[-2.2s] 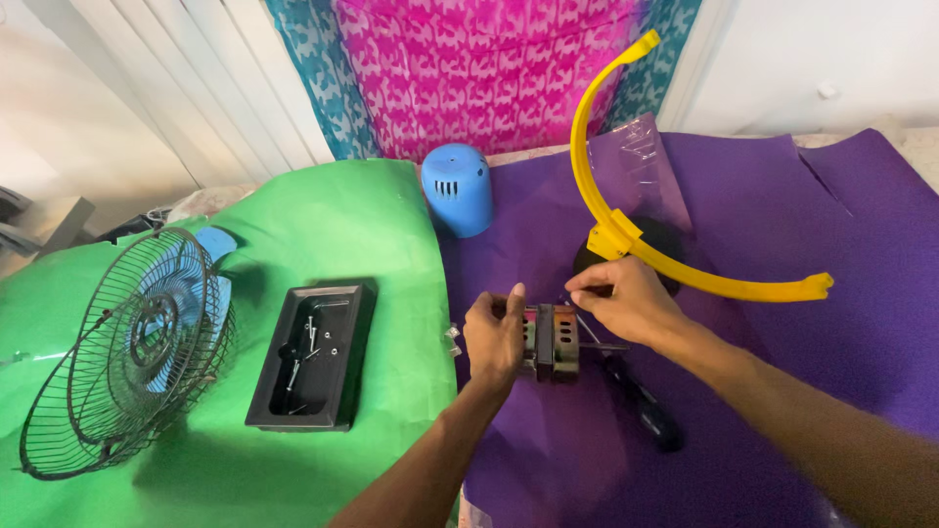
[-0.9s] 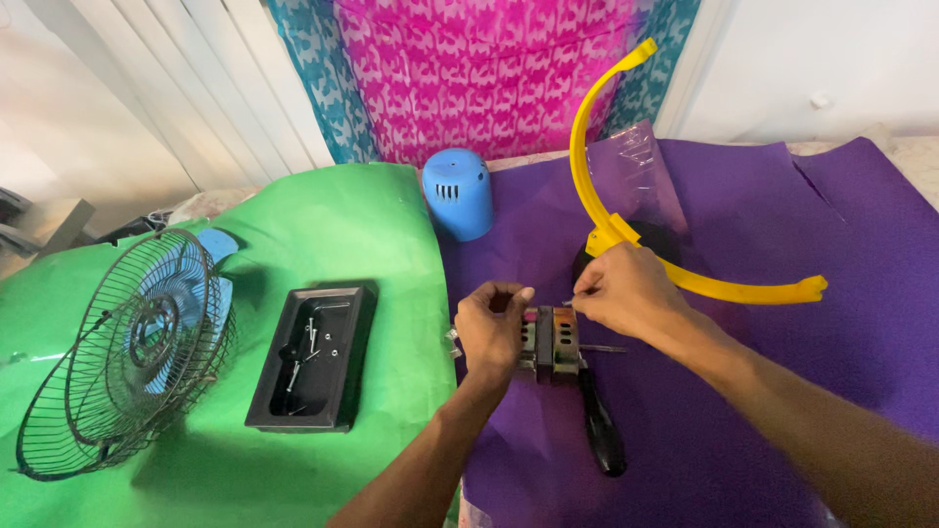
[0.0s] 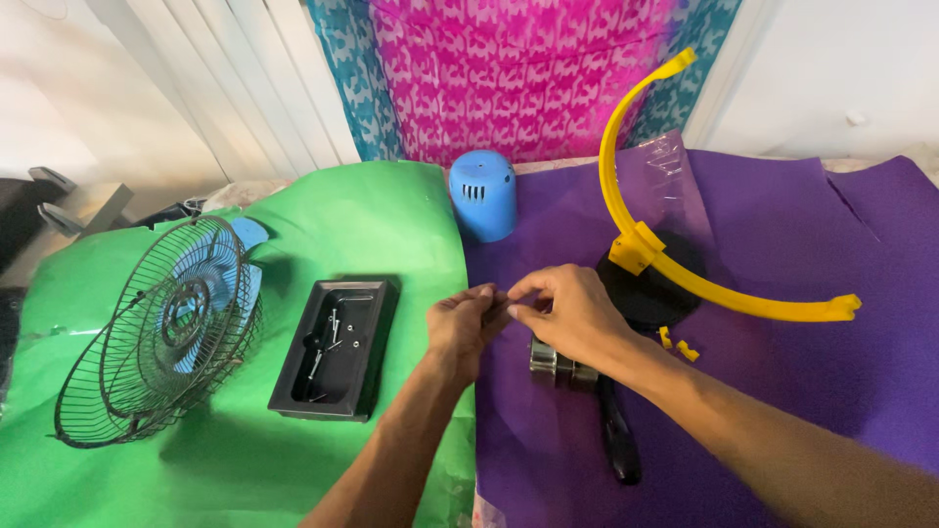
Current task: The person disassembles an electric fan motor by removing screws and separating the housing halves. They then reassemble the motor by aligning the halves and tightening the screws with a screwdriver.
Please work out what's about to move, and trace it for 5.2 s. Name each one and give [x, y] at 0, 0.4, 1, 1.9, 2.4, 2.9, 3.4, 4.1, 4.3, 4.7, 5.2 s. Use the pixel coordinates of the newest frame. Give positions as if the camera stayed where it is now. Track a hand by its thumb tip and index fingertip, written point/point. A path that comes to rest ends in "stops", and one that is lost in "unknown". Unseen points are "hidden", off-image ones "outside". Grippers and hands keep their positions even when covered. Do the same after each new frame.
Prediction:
metal motor front housing half: [584, 373] [584, 373] [584, 373] [592, 347] [569, 320] [570, 317] [556, 325] [557, 338] [558, 338] [548, 343] [551, 342]
metal motor rear housing half: [543, 359] [543, 359] [543, 359] [553, 339] [543, 333] [557, 350] [545, 359] hidden hidden hidden hidden
stator with copper windings: [563, 368] [563, 368] [563, 368] [571, 345] [553, 329] [565, 340] [554, 356] hidden hidden hidden hidden
rotor with steel shaft: hidden hidden hidden hidden [600, 312] [575, 296] [557, 315] [555, 330] stops
left hand: [486, 289]/[494, 290] [404, 307]/[401, 305] [336, 325]/[324, 308] [579, 346]/[554, 324] [538, 320]/[539, 322] [533, 327]/[545, 321] [514, 315]/[528, 303] [560, 392]/[543, 314] [569, 381]/[540, 305] [563, 381]/[528, 311] [564, 378]/[539, 313]
right hand: [516, 313]/[515, 296] [458, 324]/[452, 313] [399, 331]/[391, 304] [586, 351]/[590, 341] [585, 362]/[589, 294] [579, 369]/[580, 298] [564, 381]/[575, 296] [567, 387]/[563, 302] [563, 392]/[542, 299] [549, 390]/[534, 307] [547, 389]/[537, 308]

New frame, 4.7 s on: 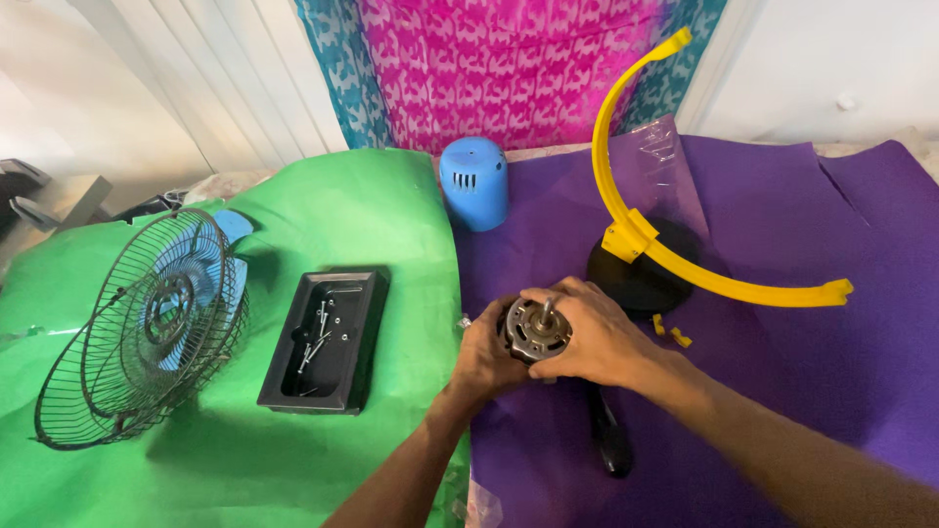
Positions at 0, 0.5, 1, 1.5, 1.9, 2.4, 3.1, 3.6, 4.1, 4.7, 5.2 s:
metal motor front housing half: [538, 329] [539, 327] [543, 332] [543, 322] [543, 323] [543, 326] [544, 313] [542, 310] [544, 313] [549, 304] [549, 314]
metal motor rear housing half: hidden hidden [535, 372] hidden hidden hidden hidden hidden hidden [564, 355] hidden
left hand: [555, 367]/[519, 297] [555, 363]/[530, 299] [540, 382]/[527, 293] [564, 365]/[539, 296] [556, 375]/[530, 297] [557, 381]/[541, 312] [570, 374]/[543, 312] [572, 370]/[546, 307] [558, 377]/[547, 306] [582, 356]/[554, 306] [578, 342]/[552, 301]
right hand: [540, 376]/[525, 293] [538, 375]/[527, 294] [555, 377]/[516, 301] [536, 361]/[535, 288] [542, 366]/[527, 287] [547, 371]/[529, 289] [535, 353]/[542, 287] [541, 350]/[539, 273] [554, 359]/[536, 274] [535, 333]/[561, 285] [560, 357]/[541, 288]

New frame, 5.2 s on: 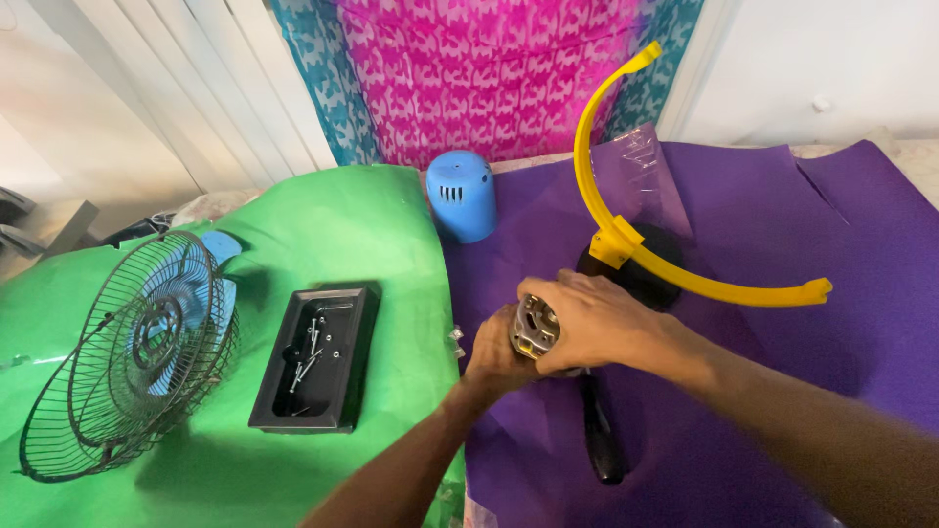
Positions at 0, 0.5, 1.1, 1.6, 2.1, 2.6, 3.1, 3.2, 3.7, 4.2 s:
metal motor front housing half: [536, 326] [540, 332] [534, 329] [529, 312] [534, 305] [523, 288] [627, 303] [629, 316] [619, 345] [617, 366]
stator with copper windings: hidden hidden hidden hidden hidden [555, 340] [544, 329] [542, 328] [537, 320] [545, 330]
rotor with steel shaft: hidden hidden hidden hidden hidden hidden [544, 328] [542, 325] [531, 310] [546, 327]
left hand: [566, 352]/[539, 312] [566, 364]/[556, 328] [570, 375]/[581, 327] [574, 354]/[566, 328] [576, 365]/[580, 333] [583, 366]/[575, 325] [571, 365]/[534, 307] [571, 359]/[538, 305] [559, 326]/[534, 301] [568, 361]/[536, 309]
right hand: [547, 368]/[527, 300] [560, 375]/[524, 307] [551, 373]/[528, 301] [520, 350]/[532, 294] [518, 340]/[540, 292] [511, 325]/[515, 259] [642, 266]/[611, 279] [647, 284]/[620, 295] [637, 328]/[634, 316] [562, 352]/[570, 293]

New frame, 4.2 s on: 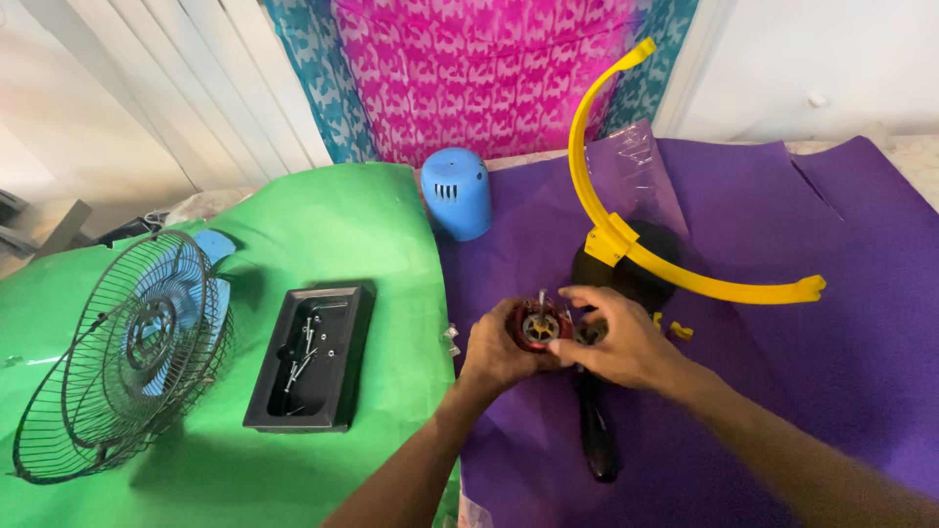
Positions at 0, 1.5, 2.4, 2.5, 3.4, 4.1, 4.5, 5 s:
rotor with steel shaft: [541, 326] [538, 325] [539, 317] [538, 316] [534, 312] [535, 307] [539, 313] [545, 310]
left hand: [563, 359]/[531, 307] [576, 359]/[553, 304] [554, 324]/[560, 312] [554, 322]/[555, 307] [554, 328]/[541, 311] [538, 326]/[539, 316] [559, 318]/[541, 313] [544, 326]/[553, 309]
right hand: [556, 350]/[565, 291] [536, 324]/[535, 313] [535, 310]/[533, 295] [540, 310]/[532, 295] [538, 309]/[529, 292] [526, 305]/[547, 304] [542, 309]/[533, 302] [531, 312]/[541, 299]

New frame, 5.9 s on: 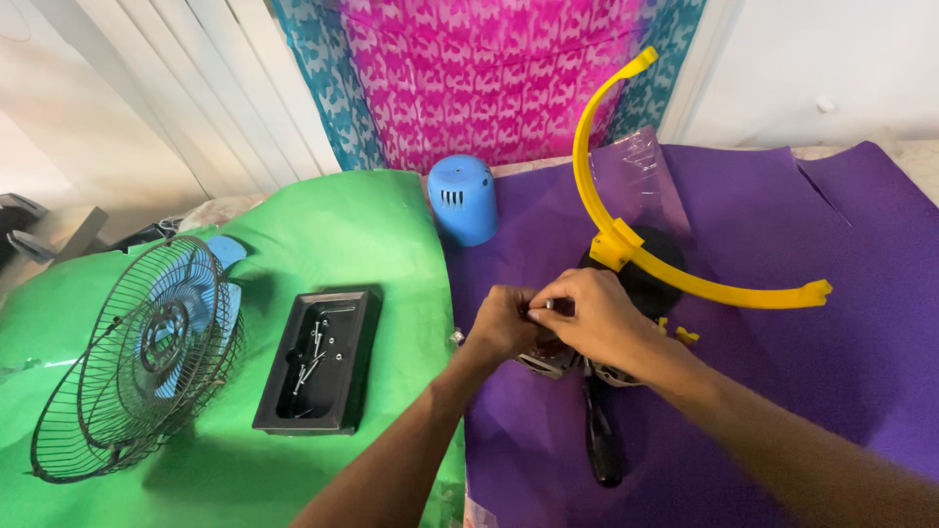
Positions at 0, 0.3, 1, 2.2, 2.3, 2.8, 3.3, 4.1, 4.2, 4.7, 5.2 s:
stator with copper windings: [549, 349] [549, 349] [549, 349] [549, 349] [549, 349] [547, 328] [545, 326] [533, 320] [535, 328] [545, 327] [541, 311]
rotor with steel shaft: [547, 314] [551, 313] [533, 312] [536, 282] [529, 272] [494, 289] [497, 297] [489, 300] [487, 301] [479, 304] [479, 304]
left hand: [556, 327]/[553, 320] [550, 326]/[557, 319] [561, 329]/[551, 305] [569, 290]/[553, 251] [553, 284]/[544, 242] [504, 310]/[494, 294] [509, 308]/[503, 286] [504, 326]/[501, 307] [508, 340]/[501, 327] [516, 333]/[520, 323] [519, 275]/[528, 296]
right hand: [533, 315]/[536, 303] [534, 313]/[541, 303] [532, 316]/[532, 299] [585, 221]/[577, 224] [586, 231]/[579, 233] [569, 320]/[568, 305] [557, 329]/[562, 309] [541, 315]/[547, 323] [538, 326]/[548, 330] [534, 358]/[549, 350] [545, 333]/[553, 342]

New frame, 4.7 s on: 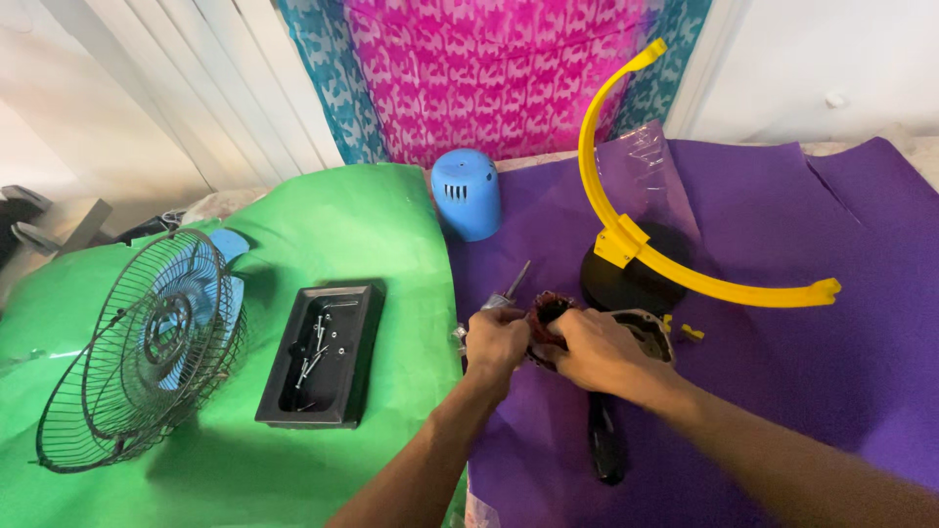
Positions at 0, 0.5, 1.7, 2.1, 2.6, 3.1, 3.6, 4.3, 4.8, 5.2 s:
metal motor rear housing half: [540, 356] [543, 354] [551, 332] [552, 327] [549, 321] [545, 356] [539, 350] [506, 325] [471, 290] [505, 293]
stator with copper windings: [549, 323] [545, 306] [579, 282] [601, 281] [592, 280] [578, 285] [570, 292] [558, 282] [531, 331] [535, 351]
left hand: [518, 329]/[523, 319] [522, 270]/[531, 291] [573, 324]/[503, 231] [558, 391]/[525, 291] [568, 362]/[515, 282] [560, 399]/[553, 346] [547, 394]/[551, 342] [480, 283]/[510, 297] [432, 284]/[480, 262] [447, 253]/[525, 268]
right hand: [537, 353]/[552, 346] [549, 329]/[556, 338] [589, 281]/[590, 290] [595, 304]/[594, 302] [582, 305]/[582, 298] [568, 312]/[567, 304] [564, 319]/[559, 307] [550, 308]/[553, 304] [546, 375]/[536, 343] [562, 271]/[540, 290]

